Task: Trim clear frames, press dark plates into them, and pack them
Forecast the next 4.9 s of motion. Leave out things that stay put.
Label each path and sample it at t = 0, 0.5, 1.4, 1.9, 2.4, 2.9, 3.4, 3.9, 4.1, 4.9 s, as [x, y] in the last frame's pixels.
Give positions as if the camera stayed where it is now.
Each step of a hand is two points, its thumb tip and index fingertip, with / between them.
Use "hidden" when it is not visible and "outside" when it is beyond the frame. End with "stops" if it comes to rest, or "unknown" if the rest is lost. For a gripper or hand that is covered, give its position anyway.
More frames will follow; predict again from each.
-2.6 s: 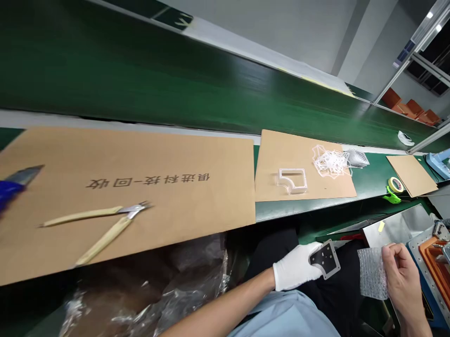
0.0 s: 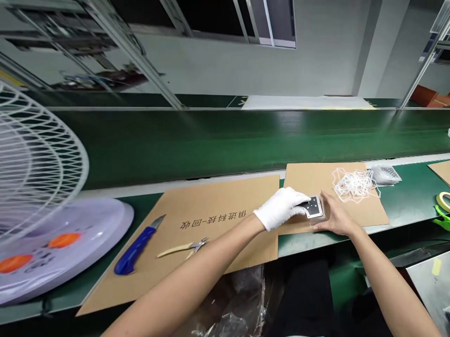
left hand: [309, 210]/[311, 206] [312, 212]/[314, 205] [311, 212]/[308, 209] [309, 218]/[311, 207] [307, 203]/[308, 198] [306, 199]/[310, 197] [304, 196]/[310, 196] [310, 201]/[312, 199] [309, 201]/[311, 198] [314, 199]/[312, 201]
right hand: [314, 229]/[322, 191] [312, 227]/[318, 195] [311, 228]/[318, 197] [311, 228]/[317, 196] [314, 223]/[315, 208] [319, 220]/[312, 216] [322, 219]/[311, 218] [318, 221]/[312, 210] [318, 222]/[312, 210] [319, 222]/[321, 216]

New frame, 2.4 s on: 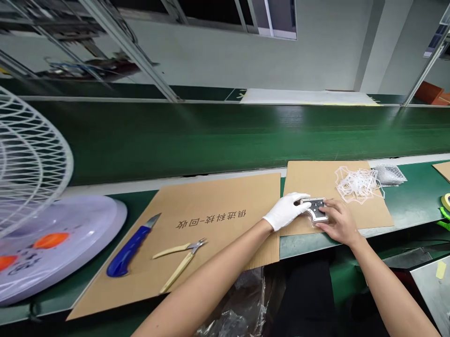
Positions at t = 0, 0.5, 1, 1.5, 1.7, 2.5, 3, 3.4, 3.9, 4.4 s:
dark plate with holes: [318, 208] [317, 206] [316, 205] [318, 204] [318, 204] [320, 207] [319, 206] [316, 205] [333, 201] [412, 284]
clear plastic frame: [318, 214] [315, 213] [314, 213] [315, 211] [315, 211] [319, 214] [319, 213] [313, 210] [332, 205] [416, 298]
left hand: [310, 203]/[310, 198] [309, 199]/[312, 197] [306, 196]/[313, 196] [312, 201]/[314, 198] [312, 201]/[314, 198] [317, 199]/[315, 201] [308, 195]/[310, 200] [309, 199]/[310, 197] [288, 180]/[301, 183] [297, 186]/[304, 189]
right hand: [316, 224]/[318, 208] [322, 221]/[315, 216] [325, 221]/[314, 219] [321, 222]/[315, 210] [321, 223]/[315, 211] [322, 223]/[324, 217] [344, 214]/[339, 209] [314, 219]/[314, 207] [338, 214]/[341, 205] [441, 309]/[411, 276]

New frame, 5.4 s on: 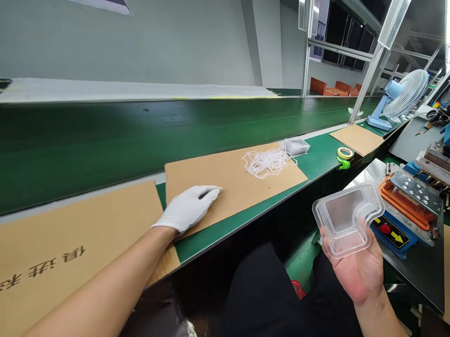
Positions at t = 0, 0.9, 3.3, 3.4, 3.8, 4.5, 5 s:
dark plate with holes: [345, 214] [278, 187] hidden hidden hidden hidden hidden
clear plastic frame: [348, 219] [284, 191] hidden hidden hidden hidden hidden
perforated metal cover plate: [416, 190] [416, 190] [416, 190] [416, 190] [408, 188] [408, 200] [407, 198]
left hand: [218, 191]/[220, 191] [194, 185]/[205, 186] [384, 176]/[375, 181] [379, 177]/[372, 180] [393, 171]/[387, 178] [394, 200]/[396, 189] [395, 198]/[394, 190]
right hand: [363, 217]/[344, 206] [296, 188]/[290, 186] [400, 201]/[405, 191] [400, 201]/[405, 191] [401, 198]/[405, 192] [415, 218]/[424, 213] [413, 217]/[425, 212]

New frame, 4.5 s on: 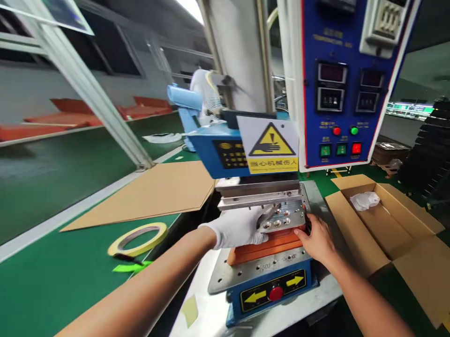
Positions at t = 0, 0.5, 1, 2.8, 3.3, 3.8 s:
right hand: [298, 231]/[302, 216] [296, 232]/[302, 215] [284, 231]/[284, 209] unknown

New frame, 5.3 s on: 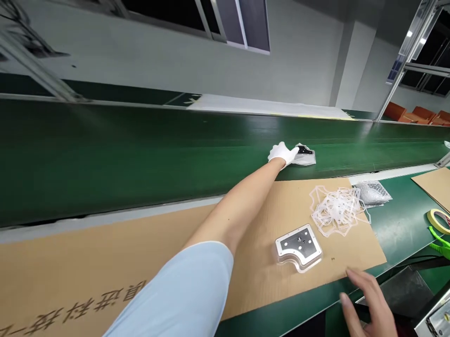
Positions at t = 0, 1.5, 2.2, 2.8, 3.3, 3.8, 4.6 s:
dark plate with holes: [300, 243] hidden outside outside hidden hidden hidden
clear plastic frame: [299, 250] outside outside outside outside hidden hidden
assembled clear frame with dark plate: [304, 151] outside stops
white foam bag: [301, 158] [353, 167] stops
right hand: [347, 293]/[346, 272] outside outside outside outside outside outside

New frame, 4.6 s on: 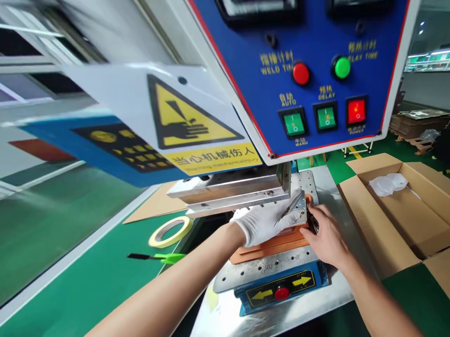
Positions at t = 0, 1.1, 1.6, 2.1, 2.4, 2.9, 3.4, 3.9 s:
perforated metal cover plate: [290, 212] [241, 223] [239, 225] [247, 221] [246, 221] [226, 232] [226, 228] [235, 224]
left hand: [298, 214]/[300, 192] [233, 231]/[241, 235] [218, 227]/[226, 225] [228, 226]/[231, 219] [228, 236]/[237, 218] unknown
right hand: [304, 228]/[303, 207] [228, 241]/[239, 224] [225, 239]/[239, 224] [228, 237]/[239, 224] [229, 238]/[240, 224] [219, 244]/[238, 224] [221, 242]/[235, 225] [225, 241]/[238, 225]

